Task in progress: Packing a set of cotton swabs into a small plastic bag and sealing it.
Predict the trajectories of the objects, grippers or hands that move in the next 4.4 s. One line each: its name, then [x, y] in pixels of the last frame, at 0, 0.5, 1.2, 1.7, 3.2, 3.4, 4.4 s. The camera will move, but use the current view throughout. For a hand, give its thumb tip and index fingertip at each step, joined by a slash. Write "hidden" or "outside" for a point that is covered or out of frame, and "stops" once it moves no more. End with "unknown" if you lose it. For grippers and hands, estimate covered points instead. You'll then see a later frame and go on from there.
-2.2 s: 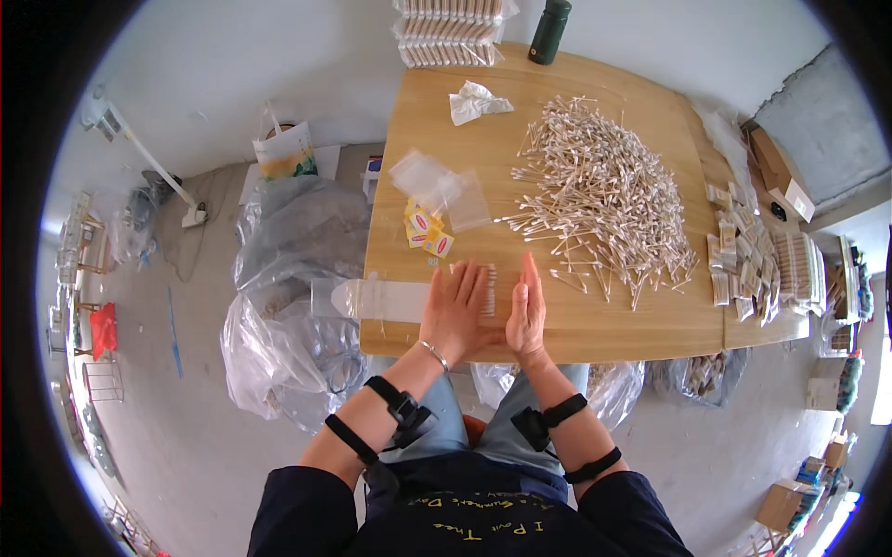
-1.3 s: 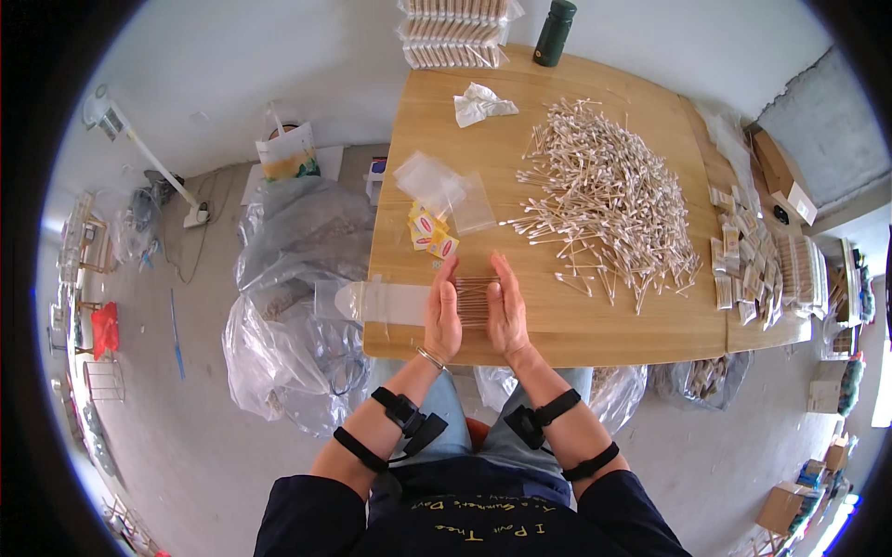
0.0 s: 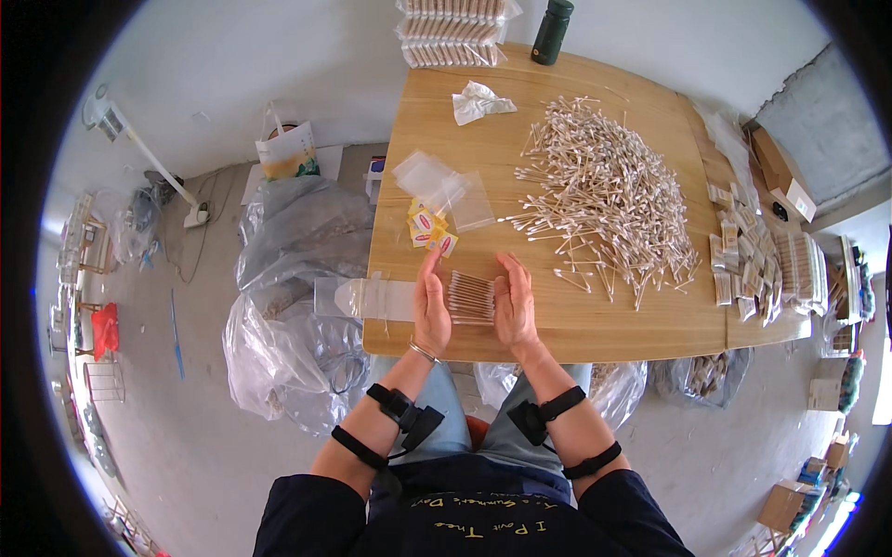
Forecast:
left hand: [427, 273]/[438, 247] [445, 289]/[453, 260] [431, 284]/[443, 256] [434, 269]/[448, 240] [443, 291]/[450, 258] [440, 290]/[450, 259] [436, 285]/[450, 254]
right hand: [495, 282]/[497, 256] [501, 284]/[500, 260] [450, 347]/[469, 292] [488, 299]/[504, 259] [490, 280]/[485, 261] [511, 280]/[503, 260] [468, 325]/[492, 280]

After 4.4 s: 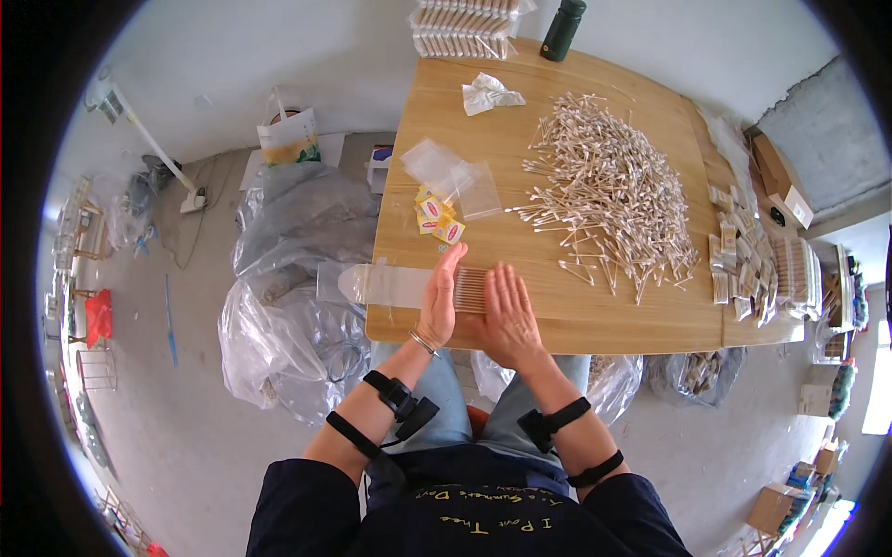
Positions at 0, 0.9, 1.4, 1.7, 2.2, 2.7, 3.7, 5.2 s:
left hand: [443, 272]/[457, 243] [481, 350]/[471, 306] [494, 354]/[470, 299] [498, 347]/[468, 293] [500, 340]/[467, 290] [502, 328]/[468, 280] [498, 316]/[471, 274] [444, 282]/[455, 258]
right hand: [473, 314]/[498, 270] [468, 325]/[490, 272] [468, 323]/[489, 272] [472, 323]/[488, 273] [471, 327]/[487, 276] [468, 326]/[488, 274] [462, 328]/[487, 274] [445, 334]/[479, 285]

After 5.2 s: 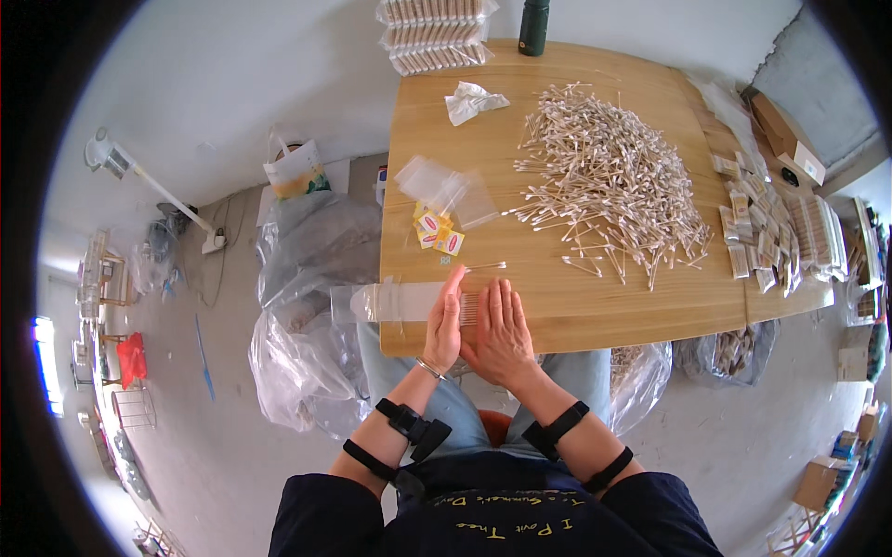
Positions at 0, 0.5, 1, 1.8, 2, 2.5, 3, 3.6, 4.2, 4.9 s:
bunch of cotton swabs: [477, 308] [429, 303] [425, 304] [423, 305] [418, 306] [423, 306] [404, 305] [401, 307] [388, 307] [393, 306]
small clear plastic bag: [358, 304] [358, 304] [358, 304] [358, 304] [358, 304] [379, 305] [379, 304] [379, 306] [379, 307] [387, 306]
left hand: [448, 293]/[459, 269] [412, 299]/[412, 269] [392, 287]/[401, 266] [408, 295]/[408, 269] [380, 297]/[398, 268] [380, 327]/[379, 278] [385, 320]/[385, 284] [386, 323]/[384, 286] [371, 303]/[368, 284] [371, 291]/[377, 298]

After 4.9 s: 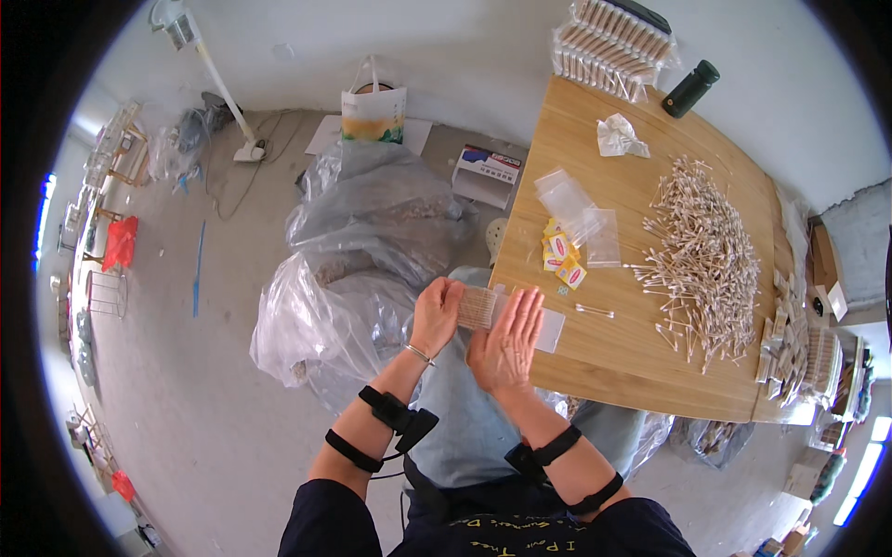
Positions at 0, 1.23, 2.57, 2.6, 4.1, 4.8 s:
yellow paper label: [573, 274] [573, 275] [494, 307] [493, 307] [480, 306] [476, 308]
right hand: [476, 332]/[513, 291] [560, 287]/[570, 272] [501, 298]/[500, 298] [501, 298]/[500, 298] [489, 297]/[490, 296] [486, 297]/[488, 291]

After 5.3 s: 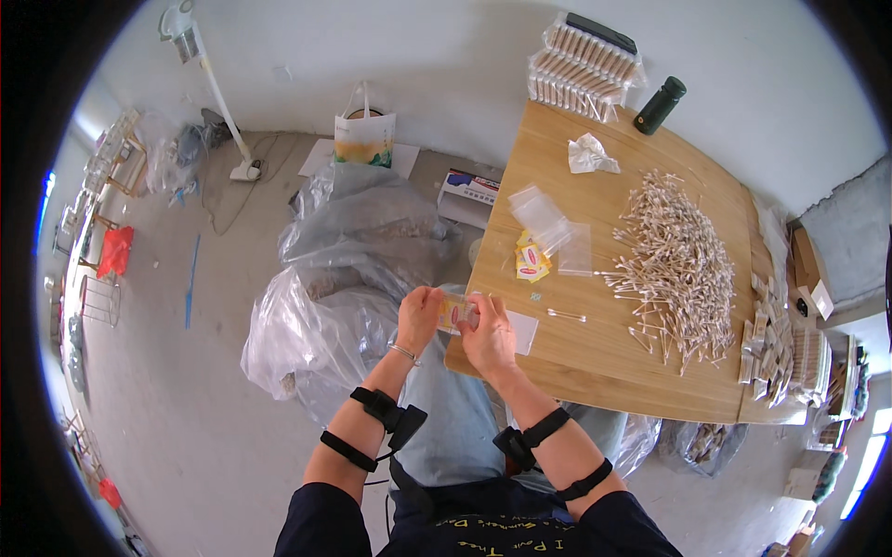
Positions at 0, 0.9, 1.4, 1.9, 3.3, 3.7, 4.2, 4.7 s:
bunch of cotton swabs: hidden hidden hidden [609, 314] [588, 347] [587, 352] [574, 347] [566, 352]
pair of cotton swabs: [566, 315] [570, 352] [576, 364] [576, 364] hidden hidden hidden hidden
left hand: [438, 290]/[438, 297] [552, 353]/[561, 348] [602, 292]/[609, 275] [590, 304]/[593, 302] [579, 365]/[593, 346] [577, 365]/[587, 331] [563, 346]/[567, 312] [556, 333]/[559, 309]
right hand: [463, 320]/[470, 300] [593, 357]/[601, 345] [610, 347]/[617, 336] [622, 335]/[627, 322] [603, 343]/[602, 331] [625, 350]/[628, 336] [603, 337]/[608, 316] [539, 381]/[572, 342]

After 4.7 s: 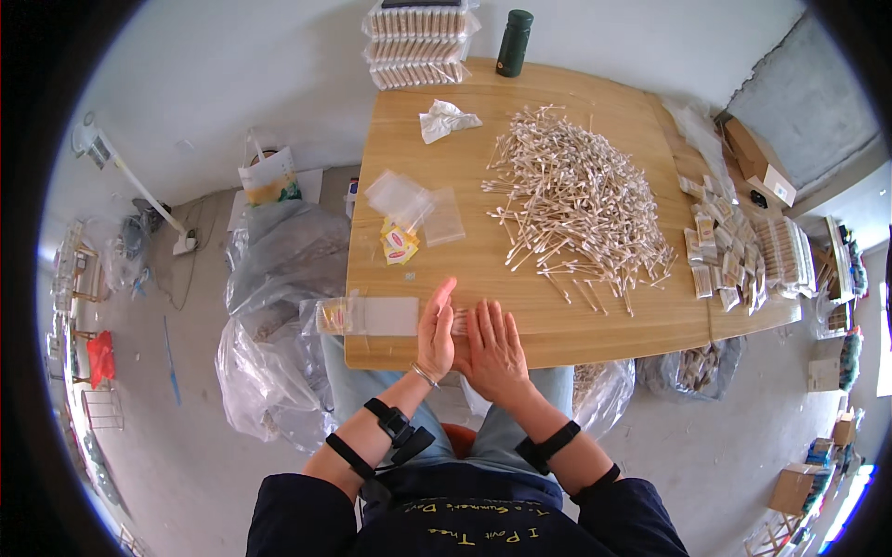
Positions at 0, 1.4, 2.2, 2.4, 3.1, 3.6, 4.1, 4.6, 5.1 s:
bunch of cotton swabs: [471, 322] [476, 289] [474, 282] [472, 284] [448, 306] [451, 313] [445, 309] [453, 306] [446, 308]
left hand: [446, 306]/[448, 281] [504, 316]/[476, 262] [431, 278]/[429, 258] [430, 280]/[426, 260] [423, 288]/[425, 266] [421, 295]/[426, 272] [413, 293]/[419, 268] [464, 326]/[455, 283] [405, 292]/[416, 267]
right hand: [453, 358]/[474, 310] [518, 317]/[528, 286] [454, 327]/[473, 273] [461, 316]/[475, 267] [454, 312]/[453, 281] [468, 301]/[468, 276] [431, 342]/[447, 293] [490, 292]/[493, 262] [471, 290]/[467, 268]

